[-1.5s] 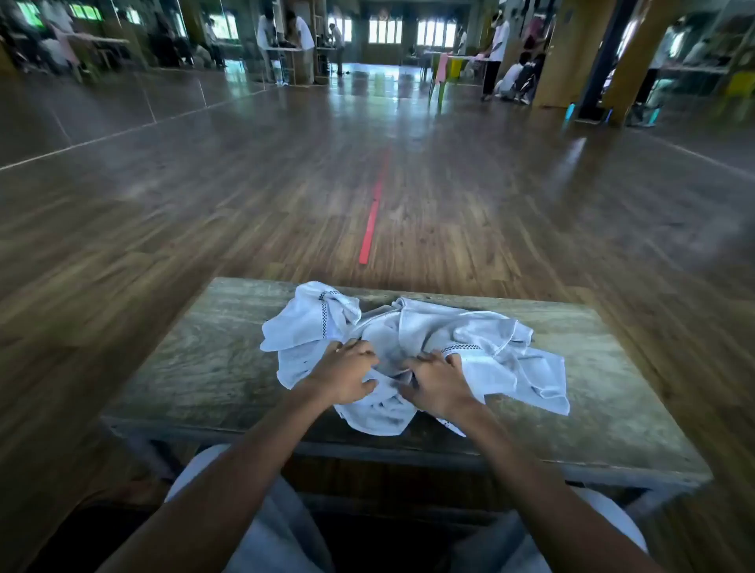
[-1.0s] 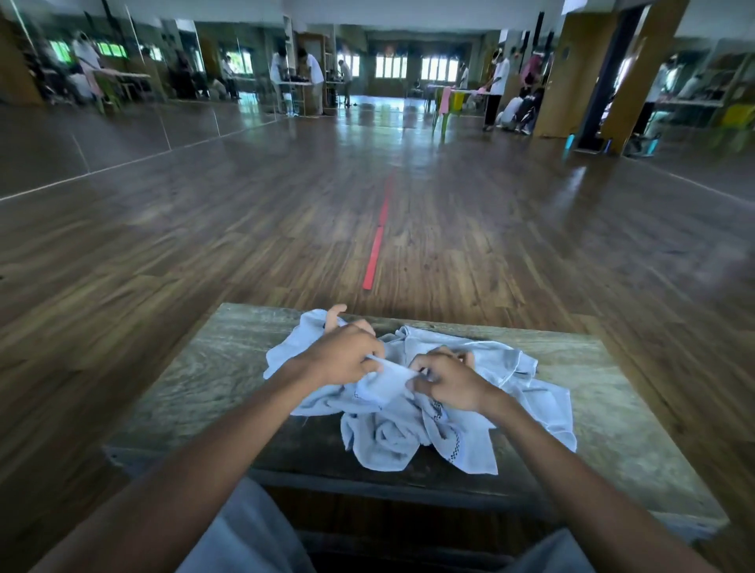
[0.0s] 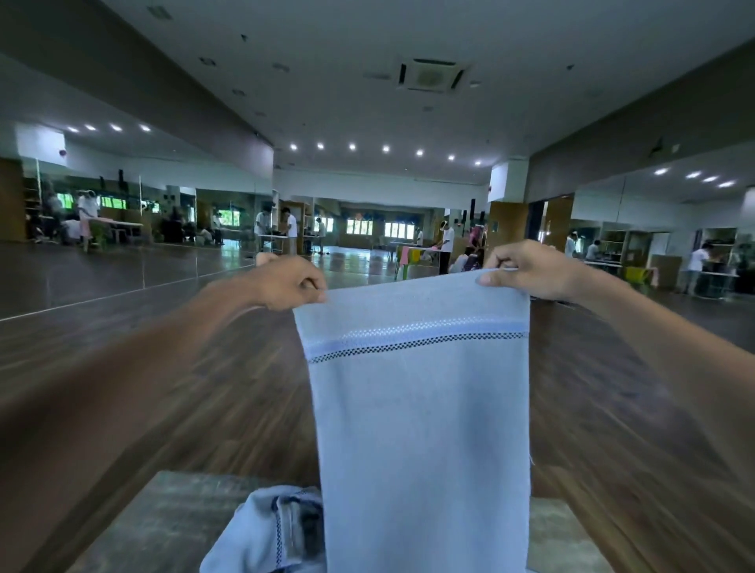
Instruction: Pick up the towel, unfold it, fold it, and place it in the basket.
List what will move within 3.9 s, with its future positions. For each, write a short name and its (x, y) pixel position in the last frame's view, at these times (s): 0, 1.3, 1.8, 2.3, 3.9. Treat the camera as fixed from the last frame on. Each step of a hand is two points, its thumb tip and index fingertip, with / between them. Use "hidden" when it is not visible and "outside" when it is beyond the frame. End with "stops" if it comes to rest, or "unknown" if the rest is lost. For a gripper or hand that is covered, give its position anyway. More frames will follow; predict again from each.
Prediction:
white towel with checkered stripe: (422, 431) (397, 426) (395, 423) (390, 416) outside
left hand: (326, 299)/(326, 301) (296, 290)/(296, 292) (288, 276)/(292, 274) (281, 268)/(287, 267) outside
right hand: (476, 278)/(488, 285) (526, 306)/(522, 305) (512, 283)/(510, 284) (504, 281)/(501, 280) outside

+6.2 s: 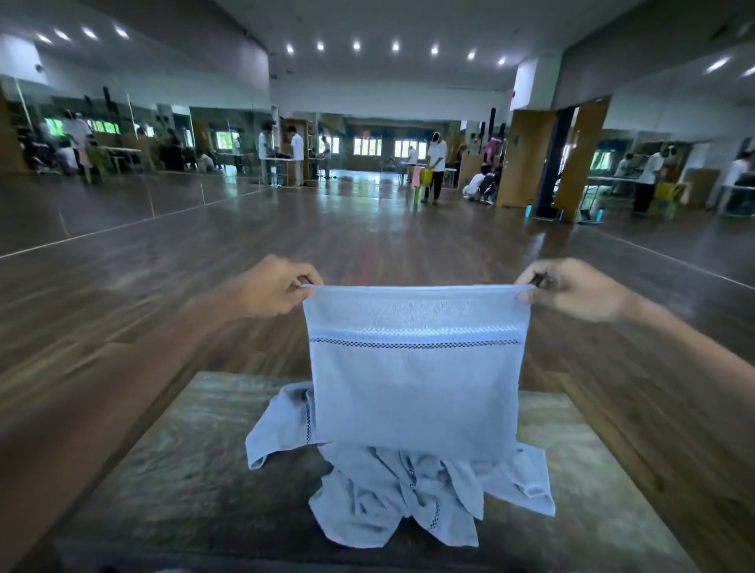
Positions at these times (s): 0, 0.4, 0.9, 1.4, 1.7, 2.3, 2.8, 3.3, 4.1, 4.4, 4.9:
white towel with checkered stripe: (415, 372) (418, 368) (411, 377) (409, 440) (398, 518) (396, 502) (398, 501) (397, 419) (396, 380) (394, 469) (388, 499)
left hand: (312, 287)/(320, 288) (314, 277)/(317, 275) (311, 281)/(316, 282) (290, 424)/(293, 422) (297, 517)/(297, 518) (313, 467)/(318, 471) (312, 460)/(319, 452) (301, 386)/(302, 383) (301, 358)/(306, 353) (292, 481)/(297, 478) (296, 556)/(301, 541)
right hand: (514, 302)/(514, 302) (533, 288)/(529, 287) (518, 293)/(517, 293) (527, 437)/(526, 435) (504, 525)/(508, 525) (476, 465)/(471, 462) (480, 465)/(474, 461) (498, 408)/(496, 402) (493, 371)/(491, 367) (483, 490)/(477, 482) (488, 540)/(473, 537)

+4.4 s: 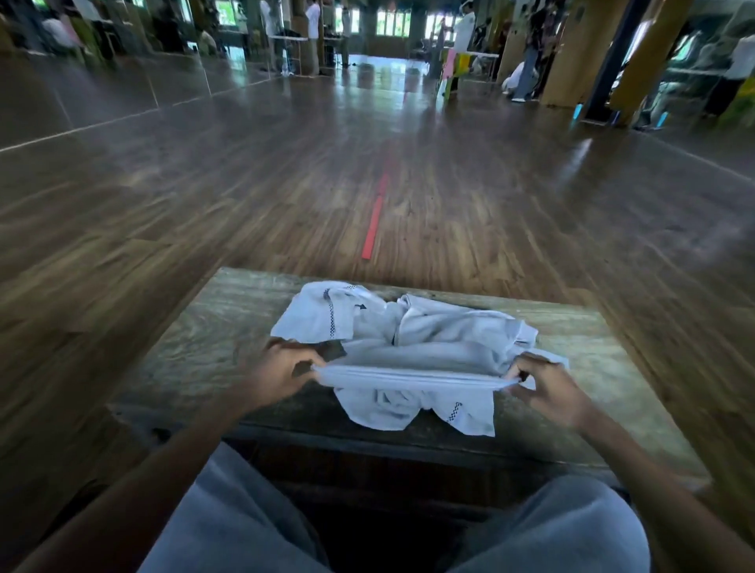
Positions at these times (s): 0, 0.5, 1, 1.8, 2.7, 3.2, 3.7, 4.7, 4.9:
white towel with checkered stripe: (419, 367) (410, 393) (406, 396) (408, 396) (416, 382) (446, 389) (448, 395) (424, 363) (417, 354)
left hand: (317, 372)/(322, 370) (322, 434)/(327, 423) (381, 395)/(365, 364) (325, 430)/(312, 437) (369, 386)/(364, 379) (478, 430)/(478, 421) (435, 362)/(433, 345) (431, 329)/(419, 333) (420, 320)/(411, 318)
right hand: (508, 392)/(504, 385) (505, 435)/(492, 431) (412, 385)/(423, 365) (347, 364)/(347, 355) (388, 319)/(375, 315) (477, 356)/(473, 348) (473, 360)/(473, 353) (456, 357)/(455, 352) (442, 334)/(453, 338)

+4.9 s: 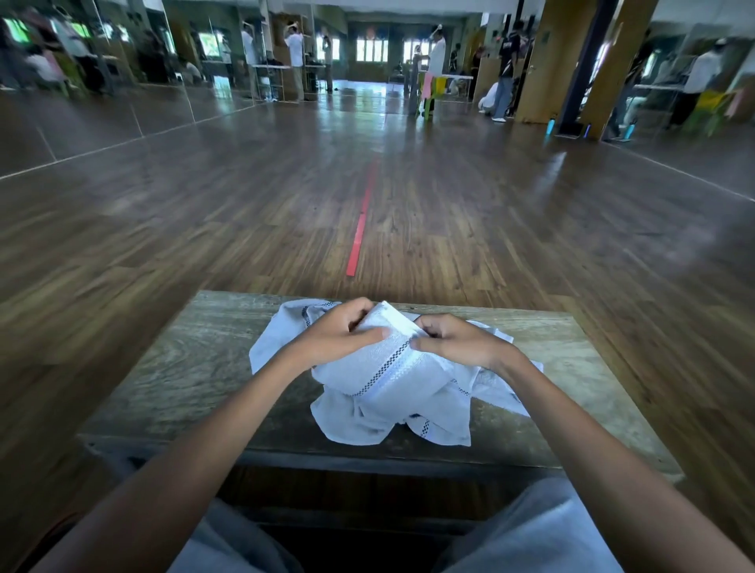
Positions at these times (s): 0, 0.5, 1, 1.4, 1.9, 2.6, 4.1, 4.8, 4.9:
white towel with checkered stripe: (386, 364) (367, 390) (376, 406) stops
left hand: (387, 331)/(378, 328) (347, 338)/(327, 355) (347, 362)/(346, 364) (365, 391)/(360, 388) (341, 406)/(333, 386) (352, 436)/(349, 438) (397, 411)/(392, 379) (394, 410)/(388, 385) (394, 411)/(387, 386)
right hand: (409, 343)/(421, 346) (408, 362)/(411, 366) (410, 366)/(410, 364) (385, 401)/(403, 383) (396, 382)/(399, 353) (358, 398)/(369, 377) (416, 440)/(420, 442) (410, 452)/(414, 454) (409, 455)/(417, 454)

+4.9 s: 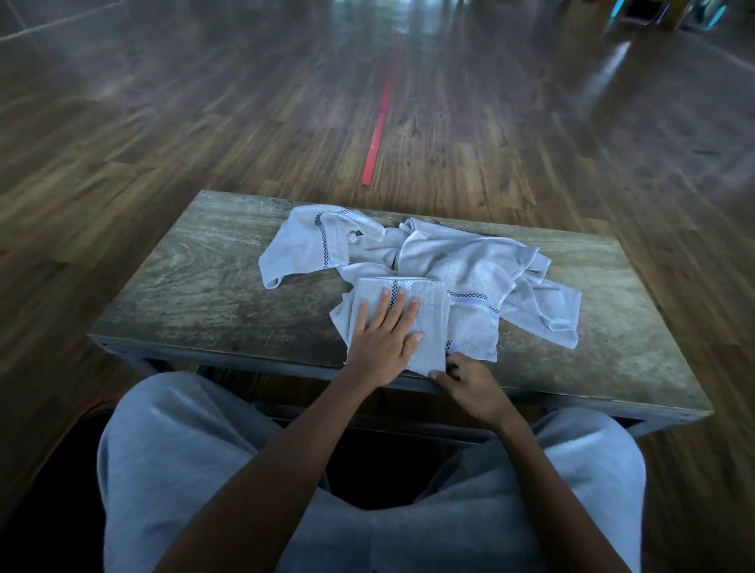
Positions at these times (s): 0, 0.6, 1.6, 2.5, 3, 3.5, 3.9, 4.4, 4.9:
white towel with checkered stripe: (400, 325) (399, 325) (398, 324) (351, 305) (127, 384) (7, 511) (110, 509) (133, 505) (127, 502)
left hand: (417, 331)/(409, 305) (383, 329)/(370, 297) (366, 306)/(353, 283) (303, 285)/(290, 255) (45, 406)/(11, 387) outside (70, 553)/(45, 549) (107, 533)/(85, 539) (107, 520)/(91, 517)
right hand: (429, 375)/(437, 374) (402, 322)/(418, 299) (435, 311)/(448, 323) (394, 277)/(394, 259) (174, 325)/(150, 304) (39, 445)/(5, 437) (127, 462)/(103, 466) (146, 463)/(135, 458) (147, 478)/(133, 464)

